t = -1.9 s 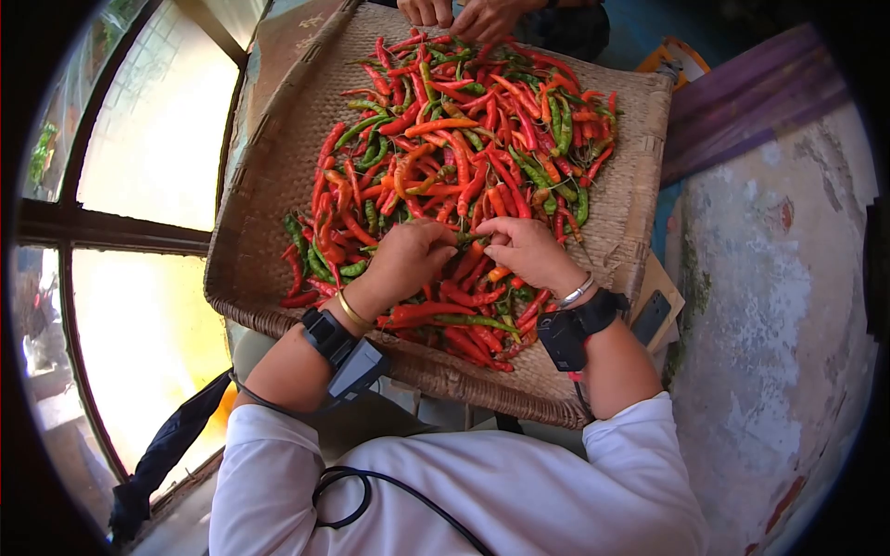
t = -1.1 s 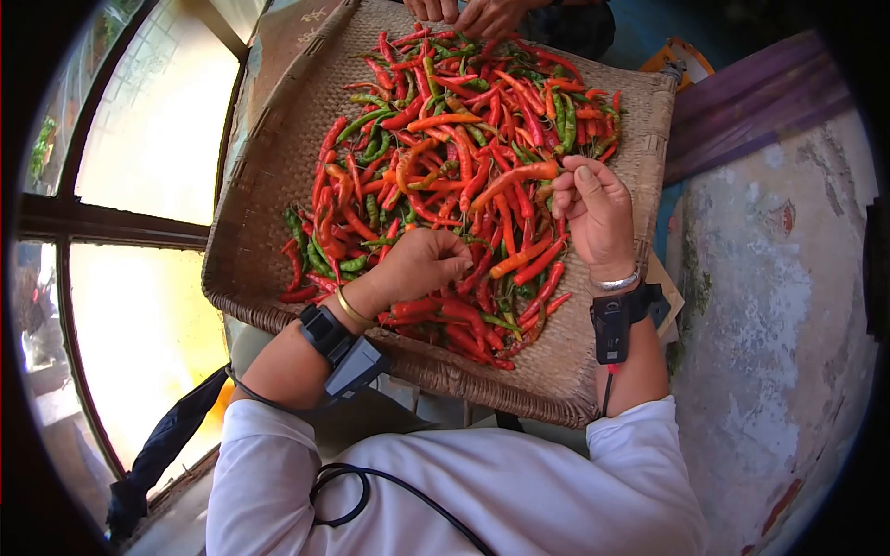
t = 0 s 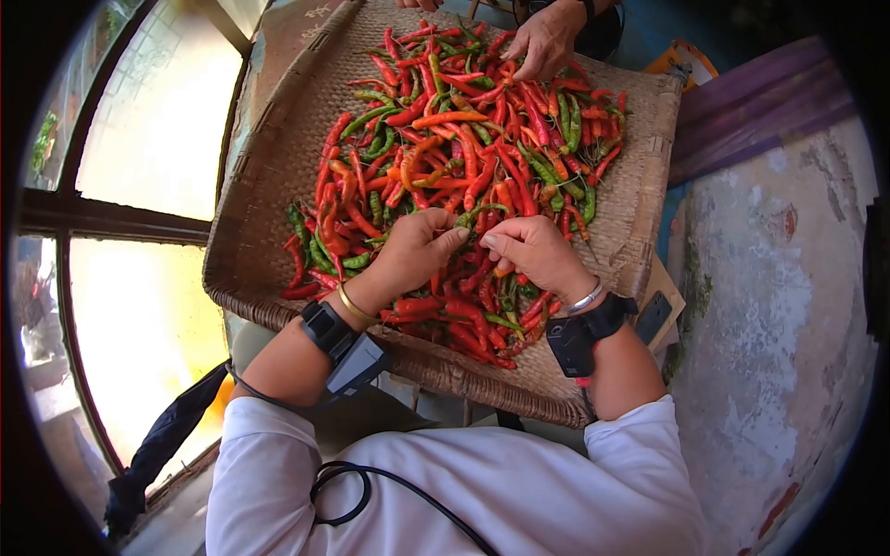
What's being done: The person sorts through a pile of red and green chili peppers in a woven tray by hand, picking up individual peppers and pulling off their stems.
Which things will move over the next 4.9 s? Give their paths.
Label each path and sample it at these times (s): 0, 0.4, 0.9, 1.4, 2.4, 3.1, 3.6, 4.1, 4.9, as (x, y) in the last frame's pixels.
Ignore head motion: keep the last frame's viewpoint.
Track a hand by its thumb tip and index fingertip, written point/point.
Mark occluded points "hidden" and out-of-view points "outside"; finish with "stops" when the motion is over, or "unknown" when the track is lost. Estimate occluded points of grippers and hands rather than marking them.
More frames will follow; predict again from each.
small green chili: (467, 218) (480, 242) (536, 183) (536, 183) hidden hidden hidden hidden hidden
orange-red chili: hidden hidden hidden (516, 200) (514, 198) (476, 256) hidden hidden hidden
left hand: (466, 234)/(459, 241) (476, 262)/(471, 260) (466, 241)/(465, 240) (472, 254)/(475, 249) (473, 275)/(475, 268) (485, 275)/(483, 269) (475, 281)/(473, 272) (333, 191)/(312, 154) (435, 293)/(453, 273)
right hand: (488, 239)/(485, 246) (500, 223)/(489, 225) (513, 241)/(509, 221) (507, 272)/(510, 260) (510, 210)/(519, 178) (481, 239)/(485, 235) (539, 196)/(540, 179) (523, 218)/(526, 205) (484, 249)/(485, 237)

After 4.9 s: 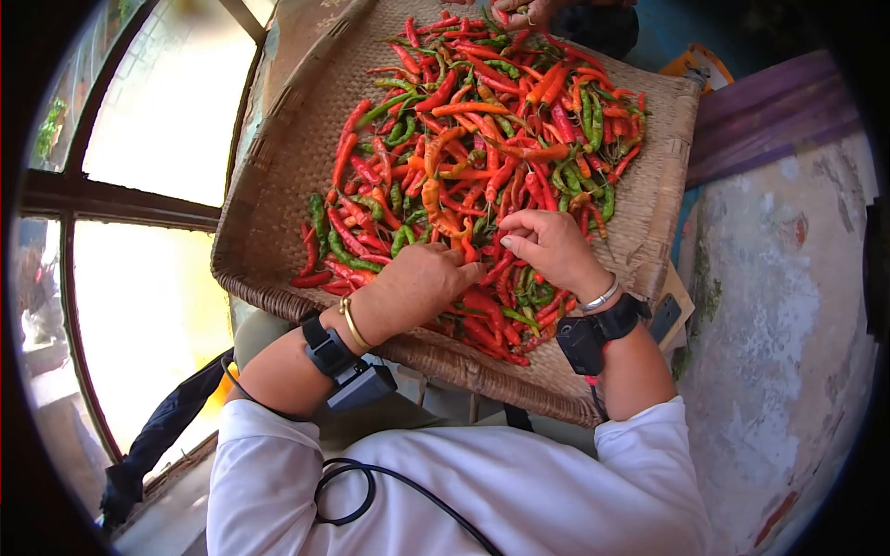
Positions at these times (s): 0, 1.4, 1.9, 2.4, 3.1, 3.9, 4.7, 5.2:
slender red chili: hidden (465, 303) (483, 332) hidden hidden hidden hidden hidden
thick bright red chili: hidden hidden hidden hidden hidden (511, 234) (504, 234) (487, 64)
left hand: (454, 285)/(473, 266) (445, 281)/(456, 267) (453, 326)/(458, 316) (445, 254)/(436, 264) (457, 237)/(481, 206) (514, 253)/(512, 243) (482, 256)/(488, 258) (498, 114)/(493, 101)
right hand: (505, 242)/(507, 230) (495, 331)/(505, 311) (497, 333)/(496, 347) (573, 249)/(559, 253) (532, 249)/(522, 253) (526, 252)/(518, 256) (574, 229)/(557, 226) (590, 225)/(576, 214)

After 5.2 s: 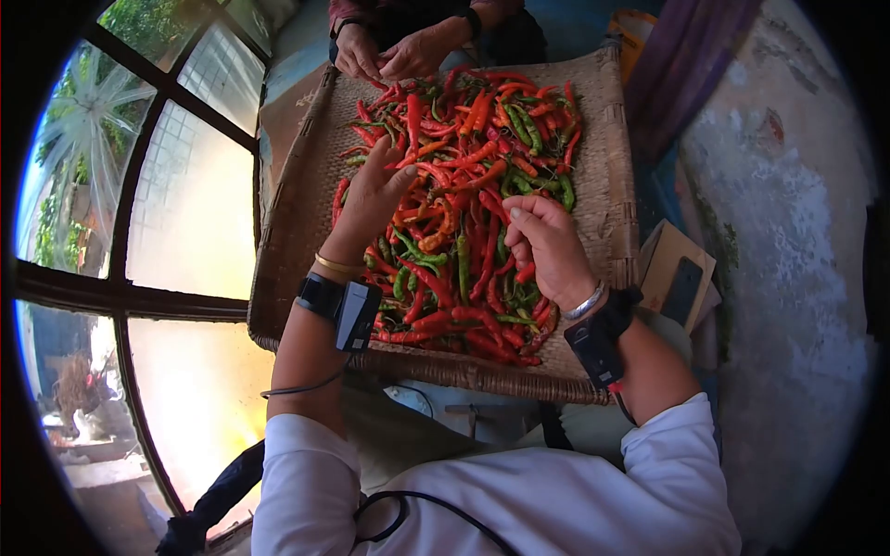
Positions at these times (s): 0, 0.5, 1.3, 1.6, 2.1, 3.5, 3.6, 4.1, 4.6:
wrinkled orange chili: hidden hidden (432, 250) (448, 263) (476, 314) hidden hidden hidden hidden
wavy green chili: hidden hidden hidden hidden (437, 267) (497, 242) (492, 249) (481, 197) (451, 140)
straight yellow-green chili: (463, 264) (463, 264) (463, 264) (463, 264) (463, 264) (463, 264) (463, 264) (463, 264) (452, 246)
left hand: (405, 157)/(407, 149) (436, 259)/(432, 249) (441, 261)/(441, 241) (446, 257)/(455, 256) (425, 274)/(419, 260) (440, 286)/(449, 270) (451, 291)/(463, 270) (456, 294)/(468, 273) (469, 282)/(473, 272)
right hand: (516, 211)/(504, 208) (498, 228)/(487, 227) (471, 260)/(477, 224) (475, 256)/(471, 254) (488, 289)/(493, 289) (513, 210)/(515, 220) (511, 215)/(510, 225) (507, 202)/(497, 184) (486, 236)/(482, 236)

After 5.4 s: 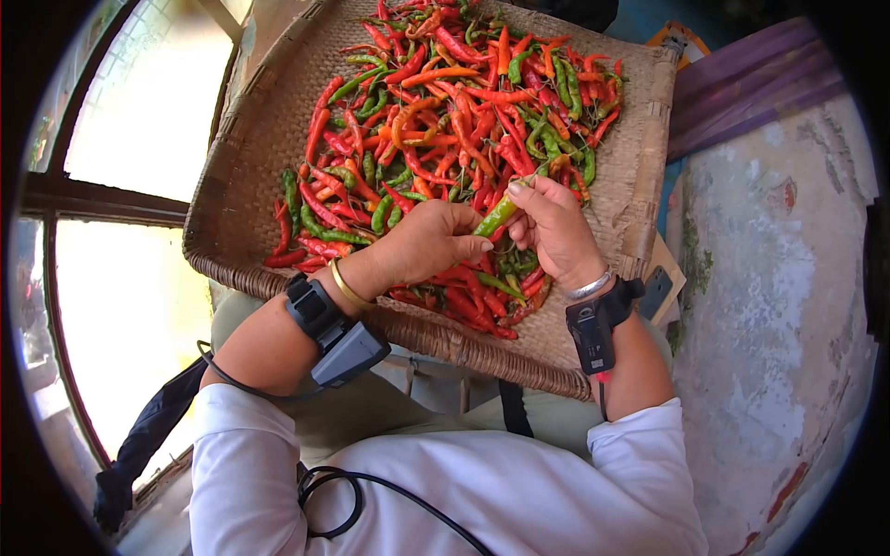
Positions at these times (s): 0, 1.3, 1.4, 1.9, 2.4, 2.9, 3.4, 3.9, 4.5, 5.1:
wrinkled red chili: hidden hidden (465, 246) (467, 223) hidden hidden hidden hidden hidden hidden
smooth long red chili: hidden hidden hidden hidden hidden (474, 256) (483, 209) hidden hidden hidden
left hand: (490, 247)/(481, 247) (435, 282)/(442, 266) (439, 276)/(444, 261) (459, 240)/(452, 234) (461, 210)/(459, 196) (444, 265)/(436, 251) (451, 223)/(423, 233) (469, 268)/(467, 253) (455, 273)/(454, 256) (484, 215)/(485, 176)
right hand: (514, 185)/(512, 196) (504, 199)/(499, 207) (497, 206)/(493, 213) (480, 222)/(474, 228) (530, 180)/(519, 187) (485, 221)/(483, 218) (516, 189)/(502, 197) (538, 174)/(523, 174) (478, 244)/(472, 233) (505, 200)/(500, 212)

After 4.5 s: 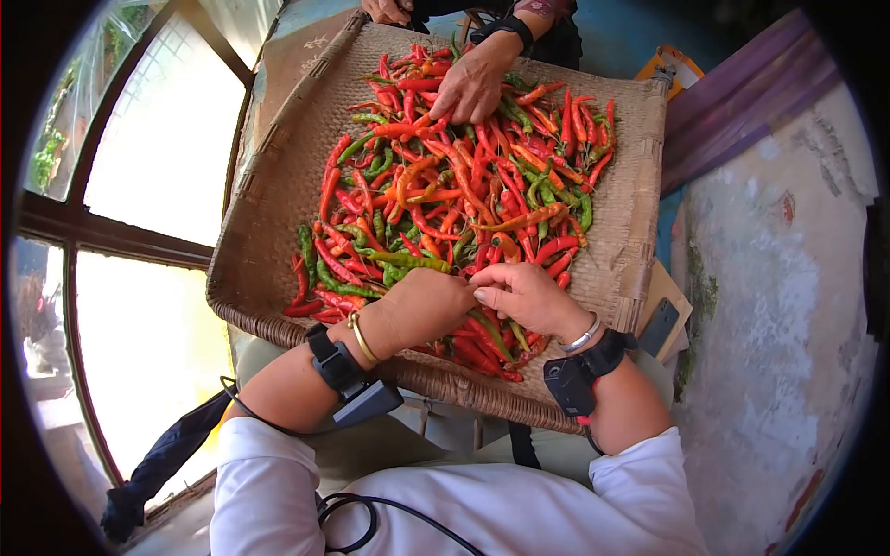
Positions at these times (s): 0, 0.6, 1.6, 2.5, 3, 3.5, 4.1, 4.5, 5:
long olive-green chili: (412, 260) (412, 260) (460, 276) (475, 232) (499, 142) (507, 120) stops
left hand: (460, 323)/(459, 307) (482, 273)/(481, 237) (451, 284)/(454, 273) (466, 309)/(481, 264) (466, 336)/(461, 333) (484, 297)/(481, 282) (471, 325)/(469, 304) (439, 283)/(438, 256) (446, 299)/(449, 277)
right hand: (479, 298)/(475, 287) (501, 258)/(498, 268) (499, 261)/(491, 248) (527, 243)/(510, 240) (562, 197)/(543, 177) (496, 282)/(483, 266) (509, 255)/(501, 265) (529, 274)/(531, 281) (526, 237)/(513, 225)

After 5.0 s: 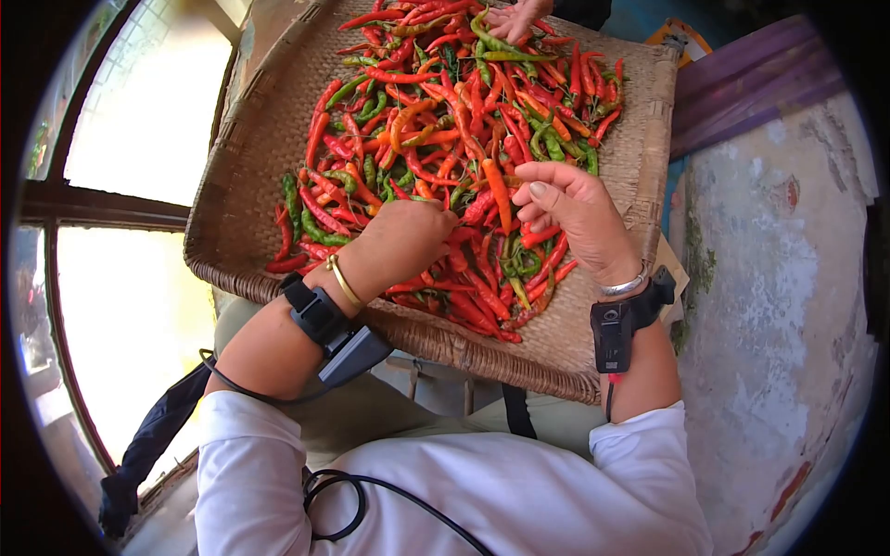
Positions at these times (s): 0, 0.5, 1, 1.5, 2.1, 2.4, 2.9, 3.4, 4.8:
wrinkled red chili: hidden (473, 248) (472, 238) (467, 215) hidden hidden hidden hidden hidden
short curved green chili: hidden hidden hidden (417, 254) (417, 254) (417, 254) (439, 247) (470, 254) hidden
left hand: (442, 251)/(445, 227) (458, 260)/(457, 248) (466, 247)/(470, 241) (438, 225)/(437, 224) (411, 208)/(412, 192) (399, 254)/(418, 234) (423, 253)/(429, 236) (447, 267)/(448, 251) (454, 203)/(441, 195)
right hand: (536, 183)/(520, 171) (481, 256)/(475, 235) (487, 244)/(485, 249) (543, 182)/(527, 185) (528, 189)/(514, 190) (517, 197)/(503, 195) (479, 233)/(472, 226) (468, 271)/(466, 243) (511, 194)/(500, 188)

